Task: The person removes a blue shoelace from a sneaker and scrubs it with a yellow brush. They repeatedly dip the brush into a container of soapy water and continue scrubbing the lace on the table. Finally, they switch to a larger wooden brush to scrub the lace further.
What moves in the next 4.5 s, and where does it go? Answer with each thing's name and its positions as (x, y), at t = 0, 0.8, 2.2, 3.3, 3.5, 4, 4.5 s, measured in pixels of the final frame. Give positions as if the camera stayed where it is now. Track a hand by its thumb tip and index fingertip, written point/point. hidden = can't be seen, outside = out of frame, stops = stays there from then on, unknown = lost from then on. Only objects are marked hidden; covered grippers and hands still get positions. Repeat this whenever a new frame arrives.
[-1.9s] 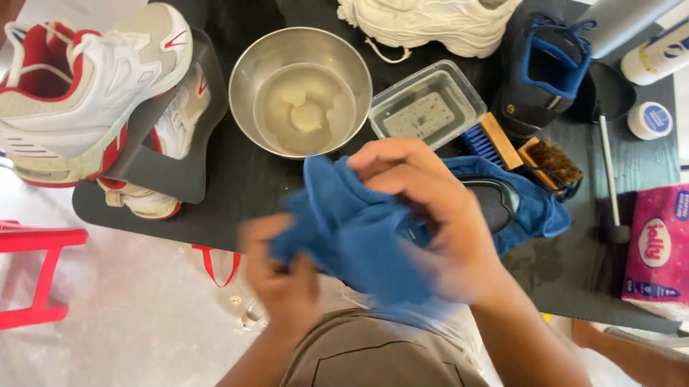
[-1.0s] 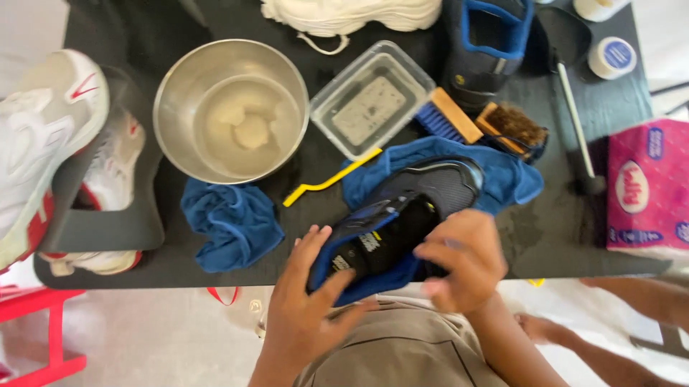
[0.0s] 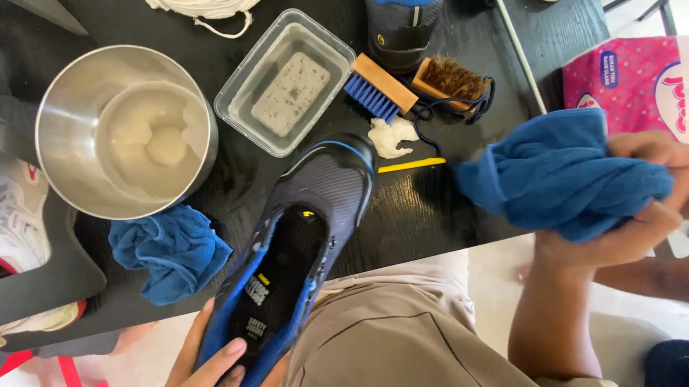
blue microfiber cloth: (562, 175) (516, 160) stops
unlaced black and blue sneaker: (293, 263) (280, 268) (313, 231) (316, 230) (315, 228) (286, 251) (348, 190)
yellow brush: (411, 166) (395, 144) (420, 154) (493, 234) (525, 254) (397, 186) (463, 258)
clear plastic container with soap: (285, 83) (285, 83) (287, 70) stops
left hand: (238, 376)/(223, 315) (259, 332)/(226, 314) (267, 140)/(268, 149) (285, 288)/(254, 269) (298, 274)/(265, 286) (232, 361)/(230, 311) (353, 284)/(326, 288)
right hand: (610, 185)/(601, 173) (433, 156)/(430, 153) (436, 146)/(438, 144) (451, 157)/(444, 171) (446, 187)/(445, 209) (401, 153)/(403, 127) (447, 220)/(409, 171)

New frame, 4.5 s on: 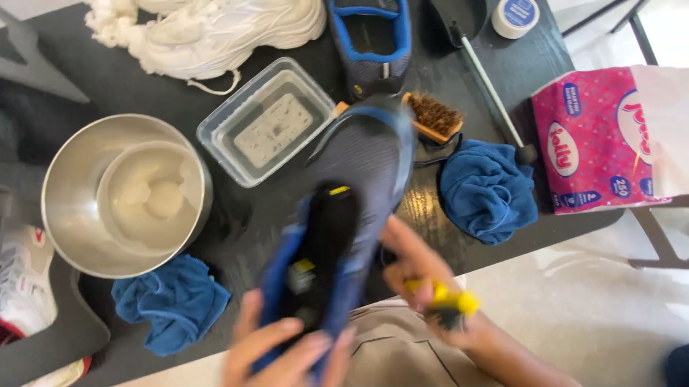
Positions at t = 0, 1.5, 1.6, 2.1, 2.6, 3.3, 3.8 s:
unlaced black and blue sneaker: (332, 236) (455, 86) (447, 92) (457, 98) stops
yellow brush: (444, 298) (525, 76) (510, 87) (566, 195) (384, 282) (390, 206) (366, 344)
dark blue shoelace: (439, 154) (378, 229) (373, 230) (380, 225) (315, 219) (307, 254) (304, 265)
left hand: (341, 329)/(313, 338) (400, 249)/(387, 213) (396, 246)/(380, 212) (386, 225)/(389, 218) (283, 267)/(273, 255) (278, 312)/(281, 331) (223, 267)/(240, 284)
right hand: (425, 262)/(390, 212) (487, 91)/(468, 86) (481, 95)/(463, 88) (534, 137)/(522, 110) (376, 247)/(383, 202) (360, 215)/(333, 198) (351, 308)/(350, 314)

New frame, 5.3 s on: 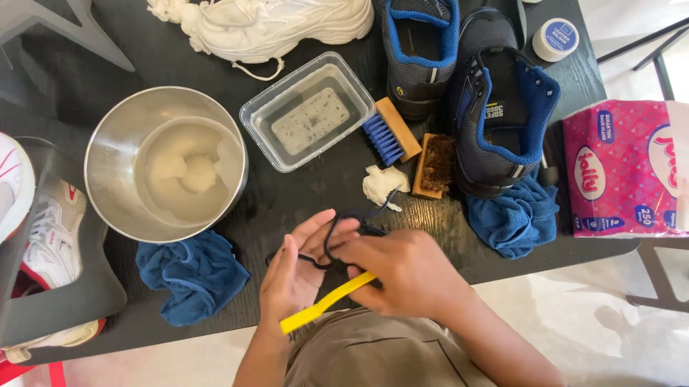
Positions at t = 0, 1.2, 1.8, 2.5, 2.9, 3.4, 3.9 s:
yellow brush: (328, 301) (324, 153) (320, 208) (475, 192) (407, 232) (355, 233) (396, 238)
dark blue shoelace: (332, 242) (328, 249) (291, 255) (275, 271) (334, 253) (318, 267) (326, 264)
crumpled white tissue: (384, 185) (342, 162) (203, 77) stops
left hand: (286, 237)/(330, 216) (293, 239)/(303, 205) (277, 247)/(293, 241) (1, 338)/(16, 327) (284, 302)/(293, 271) (342, 333)/(354, 306) (259, 276)/(306, 278)
right hand: (358, 278)/(346, 261) (305, 189)/(312, 181) (308, 226)/(316, 233) (447, 221)/(458, 220) (401, 251)/(395, 237) (341, 280)/(333, 276) (368, 267)/(372, 264)

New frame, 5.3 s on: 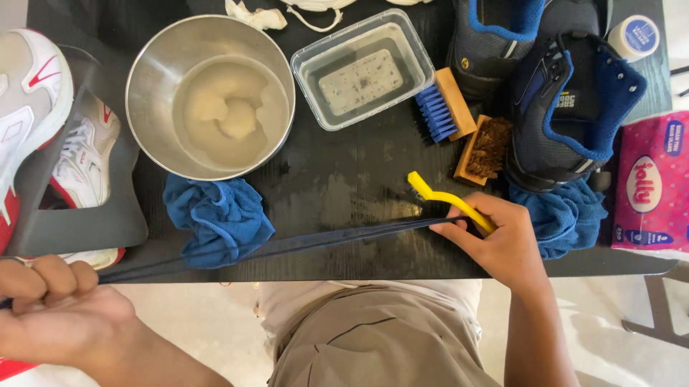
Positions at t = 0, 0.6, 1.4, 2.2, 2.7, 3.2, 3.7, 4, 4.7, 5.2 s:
yellow brush: (450, 200) (456, 196) (445, 207) (419, 188) (232, 127) (330, 98) (394, 85) (400, 85) (382, 83) (380, 101)
dark blue shoelace: (301, 243) (398, 216) (390, 226) (384, 230) (384, 230) (384, 230) (384, 230) (380, 233) (395, 210) (394, 217)
left hand: outside/(36, 311) (322, 244)/(359, 213) (377, 247)/(381, 189) (299, 249)/(285, 201) (226, 175)/(198, 158) (249, 191)/(234, 179) (364, 183)/(353, 147) (344, 242)/(332, 200) (355, 174)/(350, 125) (353, 187)/(356, 157)
right hand: (433, 228)/(448, 225) (448, 218)/(450, 201) (447, 224)/(465, 198) (428, 223)/(453, 195) (252, 139)/(256, 132) (342, 116)/(347, 106) (428, 100)/(416, 92) (449, 97)/(428, 76) (410, 105)/(404, 76) (412, 101)/(404, 97)

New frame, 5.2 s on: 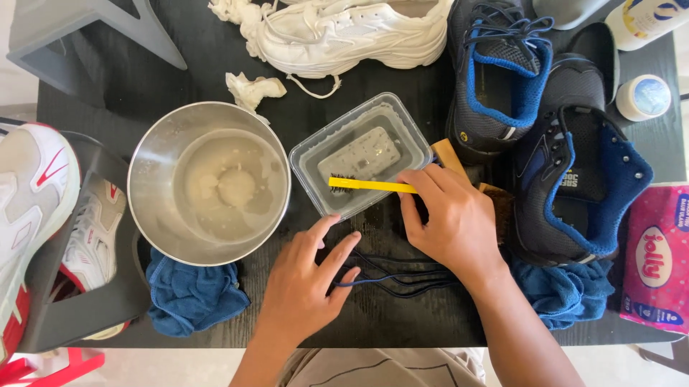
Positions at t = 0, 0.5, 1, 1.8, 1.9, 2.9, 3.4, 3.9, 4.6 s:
yellow brush: (377, 185) (384, 183) (389, 262) (431, 278) (437, 279) (388, 331) (377, 294) (429, 268) (363, 303)
dark blue shoelace: (396, 275) (398, 278) (389, 269) (395, 260) (395, 260) (370, 260) (356, 256) (364, 250) (331, 283)
left hand: (351, 266)/(354, 237) (366, 299)/(356, 257) (344, 301)/(338, 296) (335, 304)/(336, 311) (335, 304)/(338, 311) (332, 329)/(317, 321) (317, 317)/(321, 317) (313, 324)/(314, 324) (280, 330)/(275, 324)
right hand: (410, 186)/(401, 182) (408, 184)/(412, 181) (413, 243)/(425, 259) (464, 265)/(467, 292) (479, 262)/(478, 289) (399, 301)/(420, 336) (394, 261)/(403, 286) (433, 257)/(430, 279) (376, 288)/(362, 285)

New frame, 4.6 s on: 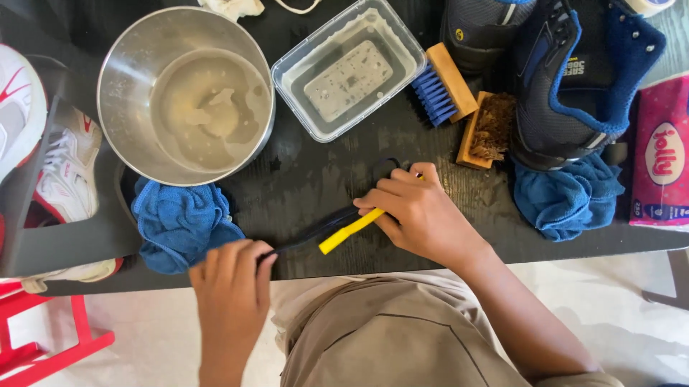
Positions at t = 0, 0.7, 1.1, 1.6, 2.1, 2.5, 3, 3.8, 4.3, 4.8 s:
yellow brush: (361, 224) (373, 256) (371, 259) (390, 257) (389, 251) (391, 265) (369, 179) (220, 106) (363, 75) (394, 70)
dark blue shoelace: (328, 224) (370, 202) (366, 202) (369, 214) (359, 216) (365, 214) (345, 201) (307, 170) (337, 160) (336, 173)
left hand: (276, 257)/(270, 252) (366, 175)/(368, 179) (351, 180)/(358, 185) (346, 224)/(360, 217) (337, 227)/(352, 215) (359, 224)/(355, 216) (334, 202)/(326, 214) (305, 186)/(283, 154) (334, 179)/(320, 137) (328, 199)/(329, 182)
right hand: (373, 208)/(358, 206) (377, 227)/(363, 225) (376, 222)/(364, 220) (367, 233)/(352, 180) (376, 216)/(368, 206) (384, 219)/(376, 216) (384, 210)/(360, 160) (266, 117)/(241, 103) (397, 79)/(388, 64) (467, 67)/(417, 67)

